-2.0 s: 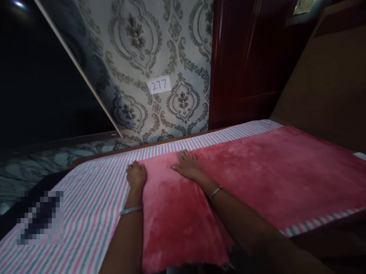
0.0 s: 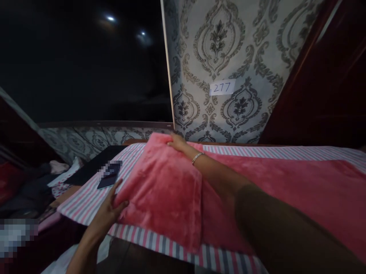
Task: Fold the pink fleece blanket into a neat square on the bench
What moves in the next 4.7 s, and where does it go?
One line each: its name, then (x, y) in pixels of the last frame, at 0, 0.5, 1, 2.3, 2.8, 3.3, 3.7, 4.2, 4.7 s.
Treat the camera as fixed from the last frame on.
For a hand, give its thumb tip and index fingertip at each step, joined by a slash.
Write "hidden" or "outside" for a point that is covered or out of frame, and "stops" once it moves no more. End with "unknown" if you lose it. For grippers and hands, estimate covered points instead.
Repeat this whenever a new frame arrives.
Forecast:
pink fleece blanket: (246, 186) (240, 197) (248, 195) (227, 181) (227, 187) (230, 191) (216, 193) (215, 191) (216, 187)
left hand: (130, 199)/(124, 182) (140, 192)/(132, 179) (194, 211)/(194, 193) (248, 207)/(245, 190) (254, 212)/(249, 193) (242, 197)/(237, 184) (226, 190)/(221, 178) (242, 164)/(240, 167) (230, 141)/(228, 143)
right hand: (170, 140)/(170, 136) (190, 158)/(190, 148) (197, 166)/(196, 157) outside outside outside (273, 234)/(247, 208) (284, 244)/(261, 212) (262, 227)/(243, 209)

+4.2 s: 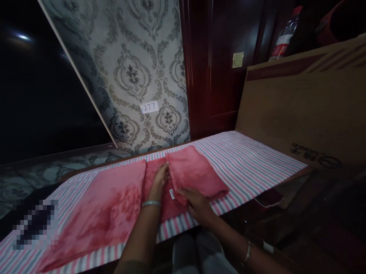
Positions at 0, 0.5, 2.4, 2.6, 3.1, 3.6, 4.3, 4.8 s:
left hand: (168, 164)/(170, 166) (164, 148)/(164, 150) (163, 185)/(156, 174) (164, 183)/(156, 174) (164, 188)/(157, 171) (166, 201)/(155, 186) (162, 202)/(150, 187) (161, 191)/(148, 181)
right hand: (190, 205)/(176, 191) (177, 201)/(164, 194) (216, 193)/(209, 178) (219, 194)/(211, 178) (218, 196)/(208, 184) (218, 196)/(208, 184) (219, 198)/(207, 187) (219, 199)/(207, 189)

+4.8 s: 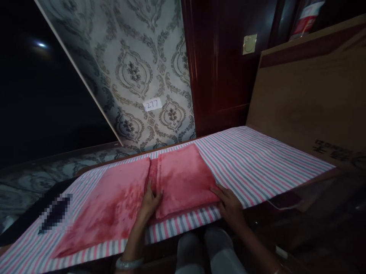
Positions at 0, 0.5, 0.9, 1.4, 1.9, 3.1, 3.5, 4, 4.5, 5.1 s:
pink fleece blanket: (150, 189) (155, 187) (156, 185) (154, 182) (155, 182) (152, 189) (150, 187) (150, 192) stops
left hand: (163, 189)/(152, 179) (163, 159)/(158, 154) (163, 157)/(158, 150) (197, 151)/(193, 146) (198, 152)/(193, 146) (183, 160)/(178, 156) (182, 177)/(177, 166) (183, 201)/(180, 187) (168, 192)/(161, 183) (169, 193)/(161, 180)
right hand: (223, 200)/(211, 189) (222, 200)/(210, 188) (223, 200)/(211, 188) (223, 201)/(213, 190) (222, 200)/(213, 190) (193, 190)/(191, 176) (193, 190)/(191, 176) (193, 189)/(191, 175) (214, 182)/(216, 175) (217, 183)/(215, 174)

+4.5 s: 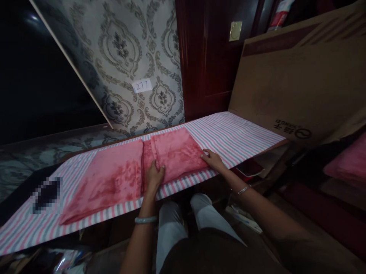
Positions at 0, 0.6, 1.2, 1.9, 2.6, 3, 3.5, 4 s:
left hand: (162, 166)/(154, 160) (163, 166)/(154, 158) (161, 169)/(155, 160) (159, 172)/(154, 161) (157, 173)/(152, 164) (169, 165)/(164, 154) (170, 168)/(166, 161) (174, 154)/(168, 147)
right hand: (200, 155)/(202, 150) (203, 155)/(202, 150) (205, 167)/(201, 152) (209, 166)/(201, 154) (208, 167)/(199, 158) (208, 168)/(200, 158) (208, 167)/(201, 159) (183, 154)/(182, 145)

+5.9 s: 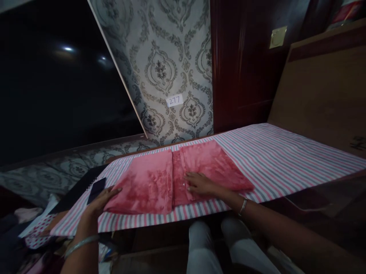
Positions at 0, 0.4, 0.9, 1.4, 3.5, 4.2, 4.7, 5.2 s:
pink fleece blanket: (177, 177) (187, 171) (202, 169) (205, 168) (206, 160) (195, 161) (196, 170) (198, 172)
left hand: (124, 186)/(123, 187) (172, 149)/(171, 143) (232, 200)/(229, 174) (230, 182)/(234, 176) (204, 119)/(199, 119) (155, 131)/(152, 126) (160, 191)/(163, 186) (164, 198)/(164, 186)
right hand: (186, 189)/(181, 178) (192, 154)/(183, 156) (219, 159)/(215, 159) (223, 151)/(223, 150) (239, 171)/(228, 161) (240, 125)/(219, 114) (237, 183)/(222, 176) (243, 190)/(238, 174)

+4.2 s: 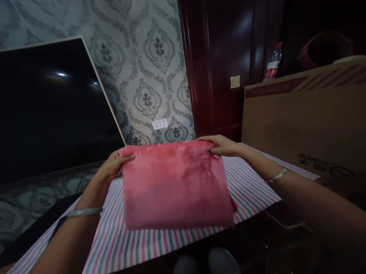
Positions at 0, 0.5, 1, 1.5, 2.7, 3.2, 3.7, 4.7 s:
pink fleece blanket: (174, 184) (179, 194) (181, 195) stops
left hand: (137, 157)/(135, 151) (141, 221)/(144, 214) (146, 229)/(147, 214) (138, 232)/(144, 219) (174, 186)/(169, 177) (164, 188)/(160, 182) (169, 213)/(166, 199) unknown
right hand: (212, 150)/(195, 140) (217, 205)/(203, 199) (224, 212)/(218, 195) (226, 213)/(220, 206) (182, 185)/(183, 175) (193, 182)/(196, 173) (199, 208)/(197, 195) (203, 182)/(201, 178)

